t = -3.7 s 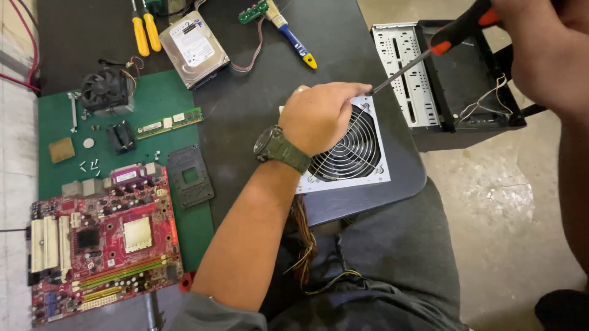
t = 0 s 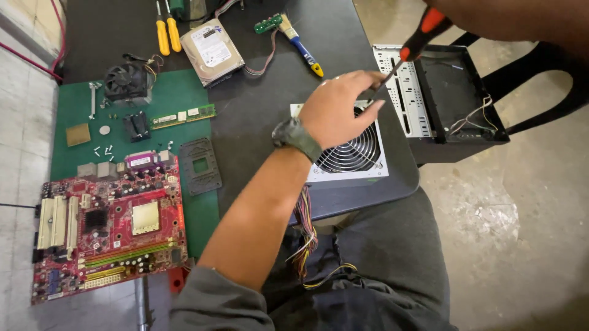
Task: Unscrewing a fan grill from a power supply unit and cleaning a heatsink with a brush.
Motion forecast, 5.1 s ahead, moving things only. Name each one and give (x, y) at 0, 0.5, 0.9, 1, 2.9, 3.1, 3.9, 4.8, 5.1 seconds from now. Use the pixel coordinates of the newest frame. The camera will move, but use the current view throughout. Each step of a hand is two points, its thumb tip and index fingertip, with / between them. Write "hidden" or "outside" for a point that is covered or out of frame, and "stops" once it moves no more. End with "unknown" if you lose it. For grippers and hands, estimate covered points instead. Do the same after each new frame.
orange and black screwdriver: hidden hidden hidden hidden hidden (398, 60) (398, 56) (448, 45) (389, 64)
left hand: (381, 101)/(383, 88) (385, 92)/(384, 89) (382, 98)/(383, 94) (382, 96)/(382, 93) (383, 96)/(379, 97) (384, 95)/(380, 101) (383, 96)/(379, 102) (337, 135)/(318, 107) (287, 142)/(277, 158)

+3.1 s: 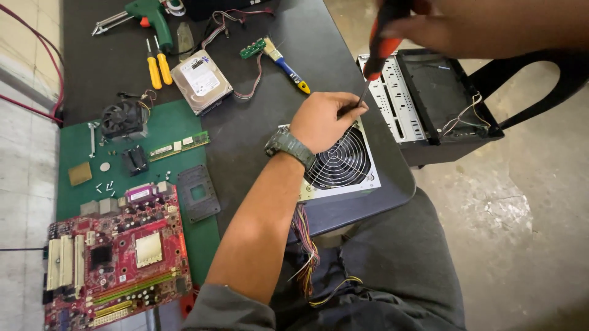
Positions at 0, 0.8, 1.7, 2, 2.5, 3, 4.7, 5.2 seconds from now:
orange and black screwdriver: (373, 73) (366, 74) (421, 52) (369, 76) (352, 68) (355, 23) (343, 67) (291, 86)
power supply unit with fan grill: (333, 160) (332, 161) (332, 163) (327, 167) (302, 162) stops
left hand: (365, 106)/(363, 112) (364, 108)/(361, 113) (323, 149)/(304, 124) (272, 163)/(265, 178) (214, 228)/(223, 211) (328, 160)/(311, 133) unknown
right hand: (393, 39)/(386, 34) (387, 48)/(378, 23) (479, 53)/(458, 59) (382, 109)/(375, 99) (340, 73)/(338, 74) (343, 21)/(327, 28) (333, 73)/(334, 86) (291, 100)/(303, 98)

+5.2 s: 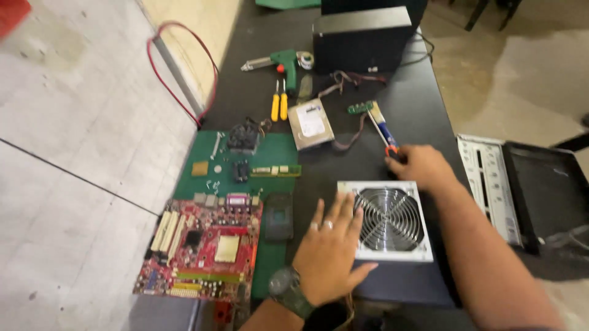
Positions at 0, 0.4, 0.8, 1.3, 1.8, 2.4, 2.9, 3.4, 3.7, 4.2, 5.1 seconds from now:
power supply unit with fan grill: (385, 221) (385, 221) (385, 221) (385, 221) (385, 221) (386, 223) (384, 224) (375, 218) (385, 224) (383, 218) (365, 219)
black plastic case front panel: (550, 198) (550, 198) (550, 198) (550, 198) (550, 198) (557, 212) outside (553, 221) (543, 196) (559, 211) (496, 170)
left hand: (377, 265)/(361, 209) (394, 265)/(373, 207) outside/(544, 270) outside outside (375, 270)/(390, 190) (377, 271)/(394, 192) (368, 270)/(390, 183) (378, 275)/(392, 187) (374, 261)/(394, 186) (368, 262)/(396, 191)
right hand: (387, 162)/(397, 162) (416, 156)/(414, 172) outside/(583, 263) outside outside (566, 257)/(552, 266) (582, 281)/(568, 266) (572, 328)/outside outside/(576, 268) (515, 251)/(532, 246) (516, 221)/(506, 221)

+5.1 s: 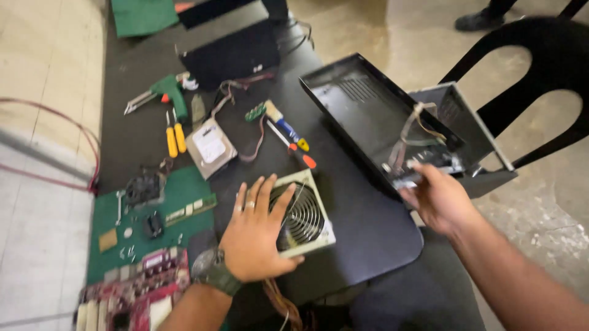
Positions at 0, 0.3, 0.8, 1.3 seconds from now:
power supply unit with fan grill: (291, 217) (288, 216) (284, 221) (261, 215)
black plastic case front panel: (382, 124) (329, 108) (306, 110) (306, 110)
open metal computer case: (460, 138) (460, 138) (460, 138) (442, 134)
left hand: (300, 261)/(293, 186) (299, 261)/(293, 183) (311, 262)/(295, 181) (422, 124)/(409, 126)
right hand: (413, 164)/(407, 166) (350, 150)/(350, 151) (388, 158)/(369, 178) (435, 186)/(447, 176)

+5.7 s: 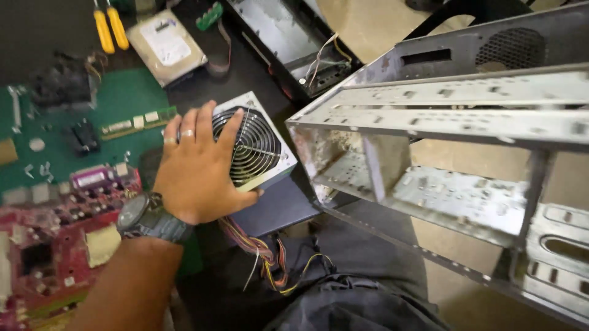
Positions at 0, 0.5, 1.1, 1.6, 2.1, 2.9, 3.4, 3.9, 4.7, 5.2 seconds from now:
power supply unit with fan grill: (241, 149) (242, 144) (236, 149) (237, 156) (244, 151) (245, 152) (247, 152) (246, 148) (316, 127) (492, 63)
black plastic case front panel: (293, 41) (293, 41) (293, 41) (293, 41) (293, 41) (294, 35) (385, 9) (399, 77) (416, 97) (416, 97)
open metal computer case: hidden hidden (444, 105) (410, 95) (395, 90) (389, 93) stops
left hand: (261, 194)/(239, 111) (260, 195)/(240, 111) (257, 191)/(246, 112) (257, 193)/(245, 112) (259, 193)/(247, 108) (261, 197)/(242, 117) (262, 200)/(242, 120) (264, 198)/(245, 117) (339, 178)/(334, 69) (480, 112)/(521, 13)

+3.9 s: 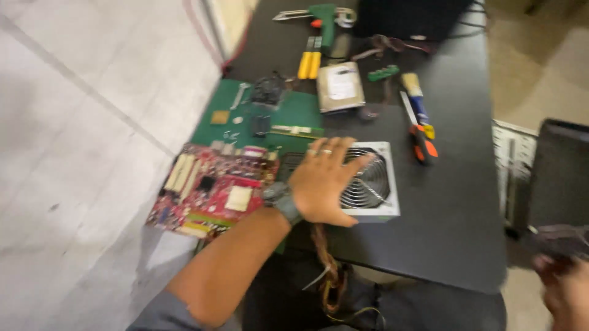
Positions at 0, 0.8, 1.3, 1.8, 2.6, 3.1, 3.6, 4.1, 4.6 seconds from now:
power supply unit with fan grill: (359, 181) (429, 191) outside outside outside outside (581, 175) stops
black plastic case front panel: (561, 188) (575, 219) stops
left hand: (353, 227)/(371, 157) (429, 245)/(470, 152) outside outside (588, 214)/outside (588, 214)/outside (541, 254)/(537, 237) (261, 114)/(259, 116) (286, 90)/(254, 64)
right hand: (547, 258)/(540, 257) (585, 273)/(548, 265) (532, 300)/(520, 291) (546, 303)/(536, 299) (538, 301)/(529, 296) (544, 303)/(534, 299) outside/(549, 317) (428, 158)/(450, 138) (417, 149)/(429, 146)

